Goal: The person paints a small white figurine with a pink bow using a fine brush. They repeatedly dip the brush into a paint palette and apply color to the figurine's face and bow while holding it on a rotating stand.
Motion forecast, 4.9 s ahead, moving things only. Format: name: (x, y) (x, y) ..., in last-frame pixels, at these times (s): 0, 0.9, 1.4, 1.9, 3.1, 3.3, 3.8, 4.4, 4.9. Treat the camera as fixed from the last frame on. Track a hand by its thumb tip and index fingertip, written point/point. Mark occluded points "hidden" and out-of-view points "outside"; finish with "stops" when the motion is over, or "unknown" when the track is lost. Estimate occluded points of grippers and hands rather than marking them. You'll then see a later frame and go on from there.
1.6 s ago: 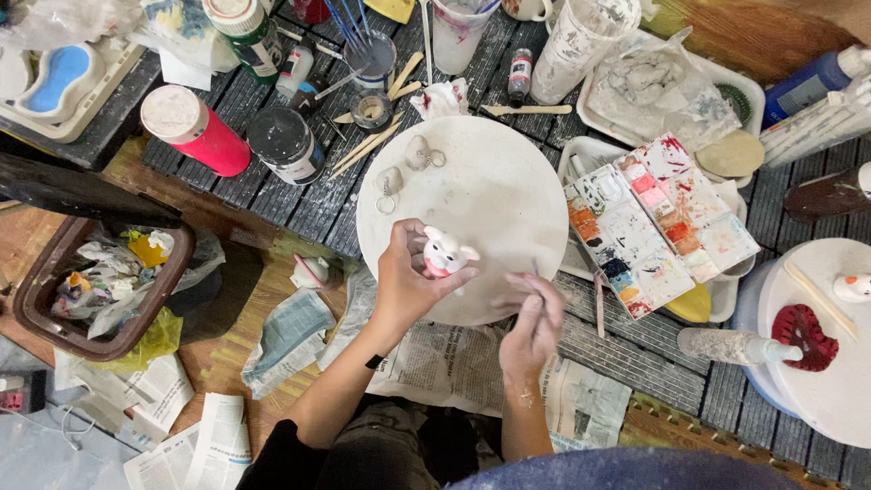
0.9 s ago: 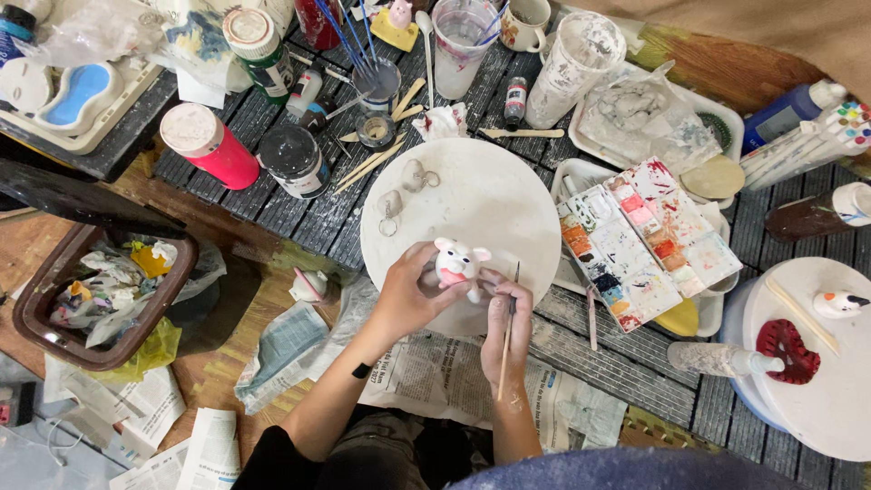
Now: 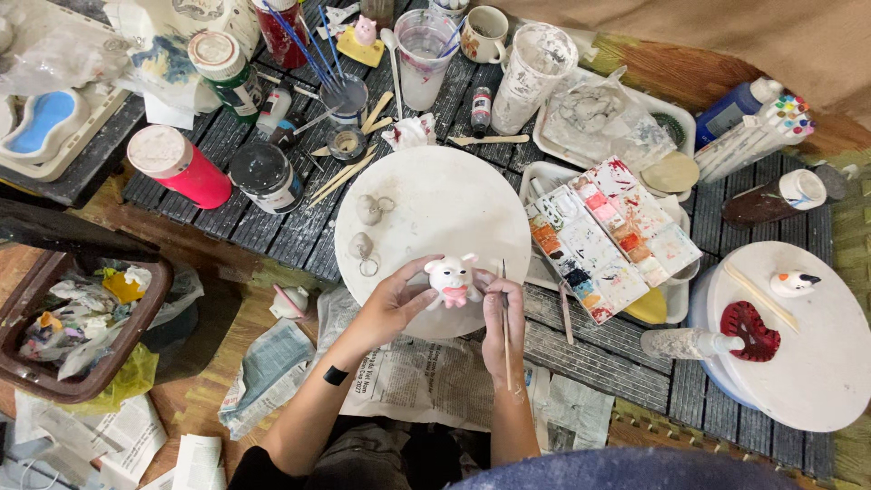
wooden-handled fine paintbrush: (506, 324) (539, 332) (550, 332) (547, 331) (549, 326) (548, 325) (576, 319) (566, 321) (570, 338)
left hand: (434, 294)/(441, 258) (441, 309)/(454, 268) (443, 314)/(455, 268) (446, 313)/(456, 271) (447, 311)/(457, 270) (447, 311)/(457, 270) (442, 305)/(454, 267) (429, 296)/(445, 268) (432, 299)/(445, 262)
right hand: (493, 293)/(487, 288) (504, 315)/(509, 306) (500, 309)/(502, 307) (501, 308)/(504, 305) (510, 305)/(511, 303) (509, 304)/(509, 304) (535, 298)/(536, 298) (530, 307)/(526, 307) (551, 303)/(533, 293)

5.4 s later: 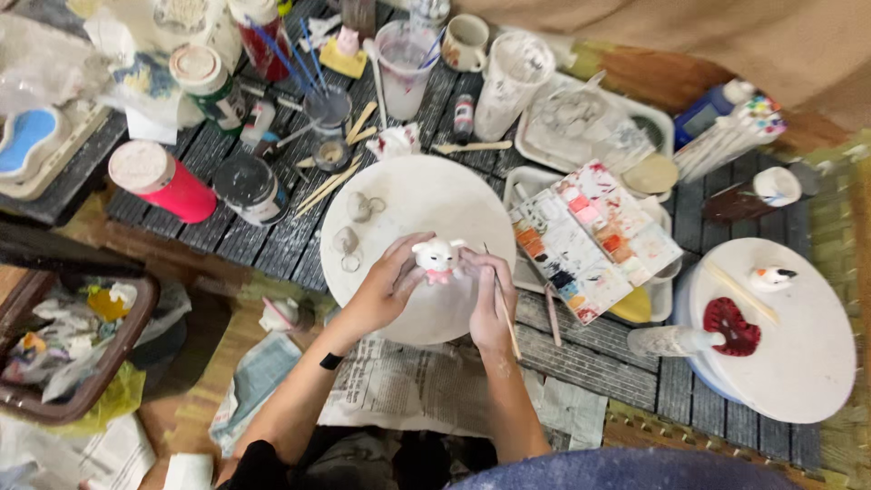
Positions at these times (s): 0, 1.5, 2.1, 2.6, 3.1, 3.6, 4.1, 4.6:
white figurine with pink bow: (437, 260) (455, 230) stops
wooden-handled fine paintbrush: (502, 302) (460, 344) (393, 300) (456, 334) (412, 276) (451, 315) hidden hidden
left hand: (423, 274)/(431, 238) (444, 364)/(462, 353) (381, 322)/(386, 314) (447, 363)/(456, 348) (381, 302)/(380, 292) (429, 336)/(433, 320) (263, 154)/(254, 155) (317, 101)/(307, 101)
right hand: (489, 265)/(471, 260) (456, 290)/(460, 276) (461, 290)/(480, 272) (469, 297)/(478, 280) (446, 293)/(465, 269) (466, 301)/(471, 286) (458, 294)/(458, 287) (454, 300)/(454, 293)

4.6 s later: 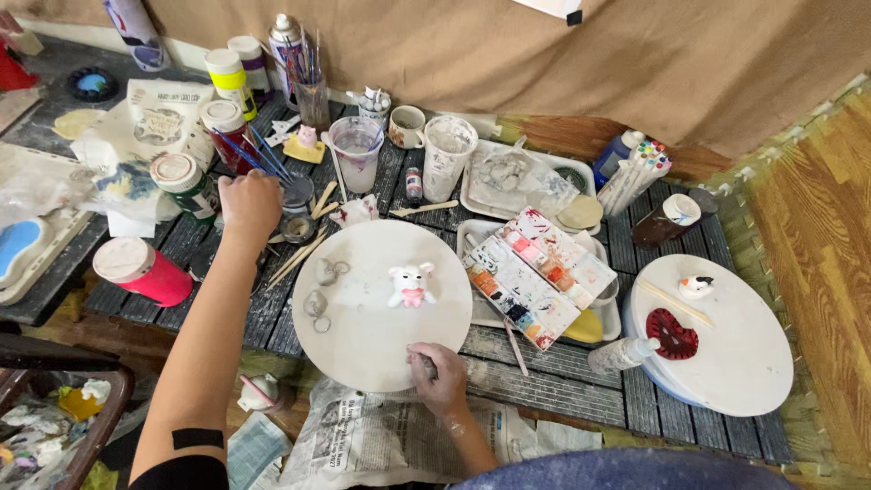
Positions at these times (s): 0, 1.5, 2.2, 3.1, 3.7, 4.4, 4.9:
wooden-handled fine paintbrush: hidden (270, 197) (260, 200) hidden hidden (264, 188) (268, 171)
left hand: (277, 190)/(268, 190) (288, 198)/(285, 196) (278, 202)/(275, 197) (274, 207)/(272, 207) (271, 202)/(269, 200) (259, 190)/(249, 187) (243, 183)/(242, 180)

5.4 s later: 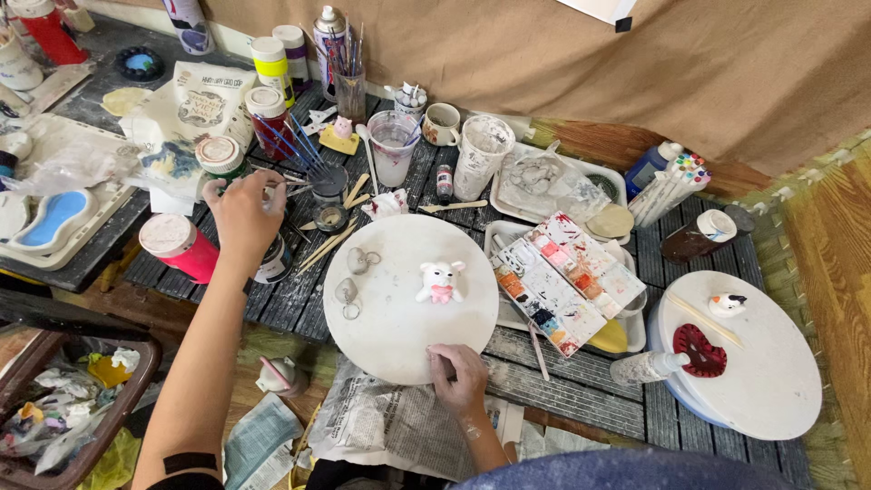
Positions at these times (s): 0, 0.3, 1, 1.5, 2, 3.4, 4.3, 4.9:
wooden-handled fine paintbrush: (272, 185) (293, 191) hidden hidden hidden hidden hidden hidden
blue-handled fine paintbrush: hidden hidden hidden (289, 130) (286, 139) (419, 195) (459, 184) (626, 298)
left hand: (281, 186)/(277, 185) (304, 192)/(303, 192) (292, 136)/(301, 126) (273, 103)/(270, 97) (272, 107)/(269, 100) (370, 220)/(374, 215) (382, 223)/(393, 215) (445, 332)/(411, 274)
right hand: (433, 352)/(433, 349) (434, 352)/(434, 347) (444, 365)/(444, 357) (448, 361)/(449, 356) (444, 363)/(446, 357) (420, 190)/(414, 196) (462, 175)/(458, 179) (618, 288)/(621, 287)

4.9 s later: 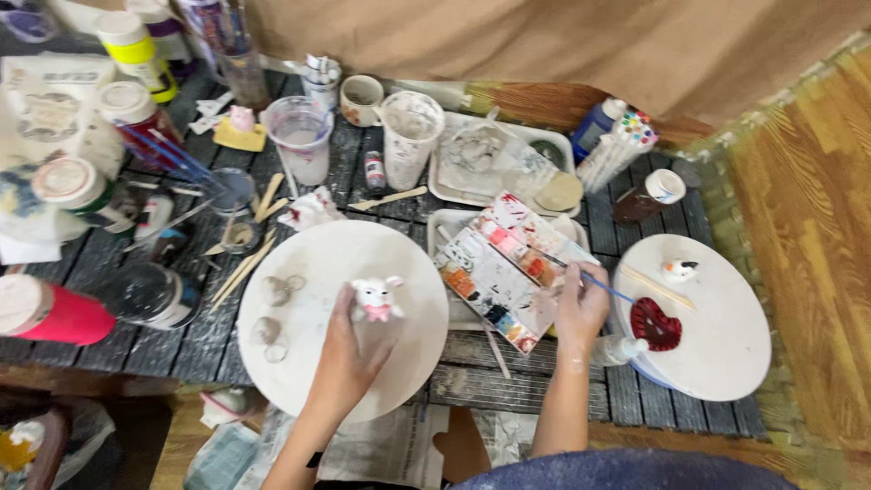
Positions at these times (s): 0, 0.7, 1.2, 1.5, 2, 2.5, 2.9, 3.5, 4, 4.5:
blue-handled fine paintbrush: (582, 275) (563, 245) (564, 246) (560, 248) (595, 278) (614, 315) (616, 322) (566, 322) (520, 305) (568, 294)
large newspaper sheet: (374, 446) (374, 446) (374, 446) (374, 446) (353, 436) (362, 431) (430, 449) (427, 454) (410, 477) (410, 477)
left hand: (393, 346)/(345, 287) (394, 339)/(342, 282) (393, 340)/(341, 286) (392, 341)/(339, 287) (409, 452)/(435, 434) (444, 433)/(441, 424) (549, 474)/(561, 473) (517, 469)/(537, 459) (328, 355)/(319, 332) (392, 337)/(346, 279)
right hand: (574, 266)/(577, 263) (553, 241)/(553, 241) (552, 245)/(554, 246) (549, 246)/(552, 245) (578, 262)/(574, 263) (605, 305)/(599, 302) (610, 316)/(605, 312) (552, 320)/(550, 316) (522, 301)/(513, 301) (544, 282)/(547, 278)

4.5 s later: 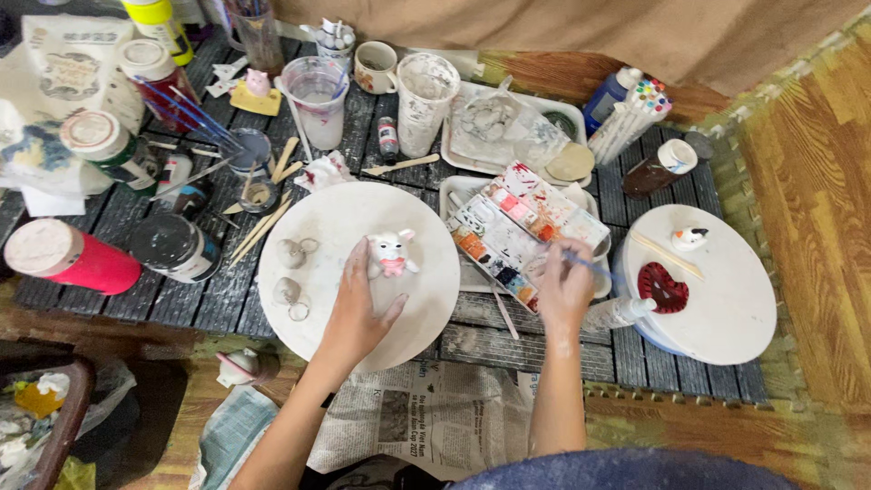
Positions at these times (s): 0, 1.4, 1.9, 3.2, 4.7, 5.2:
blue-handled fine paintbrush: (574, 259) (581, 207) (588, 204) (461, 275) stops
right hand: (552, 246)/(554, 243) (567, 203)/(569, 201) (572, 198)/(576, 201) (448, 269)/(442, 264) (437, 268)/(432, 262) (435, 271)/(430, 264)

